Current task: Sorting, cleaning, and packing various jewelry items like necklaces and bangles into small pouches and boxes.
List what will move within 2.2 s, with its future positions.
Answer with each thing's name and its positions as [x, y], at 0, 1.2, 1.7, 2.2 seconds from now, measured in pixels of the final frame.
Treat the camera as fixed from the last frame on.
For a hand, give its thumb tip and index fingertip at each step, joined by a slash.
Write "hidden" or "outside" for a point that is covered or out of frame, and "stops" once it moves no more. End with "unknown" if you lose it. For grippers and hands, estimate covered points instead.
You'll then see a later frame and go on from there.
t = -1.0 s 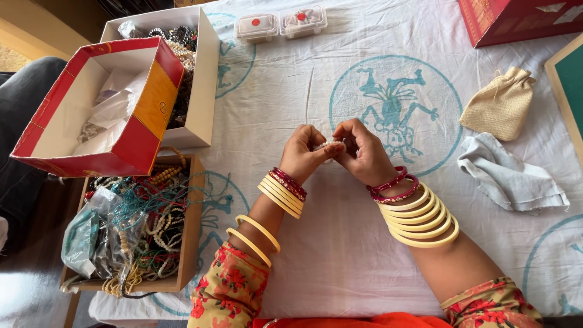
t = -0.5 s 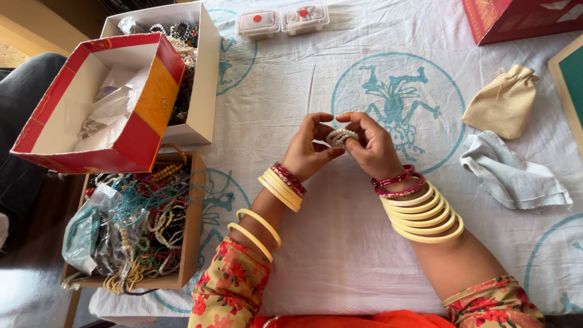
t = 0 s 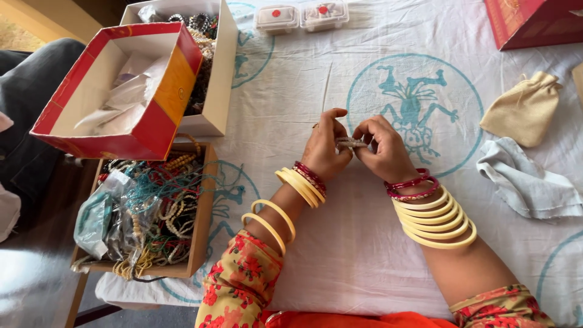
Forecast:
coiled white pearl strand: [349, 143] [393, 95] [455, 57] [456, 51]
left hand: [347, 148]/[340, 110] [348, 135]/[335, 108] [343, 133]/[335, 112] [342, 126]/[335, 109]
right hand: [358, 144]/[356, 136] [400, 92]/[399, 79] [463, 52]/[466, 48] [474, 46]/[487, 28]

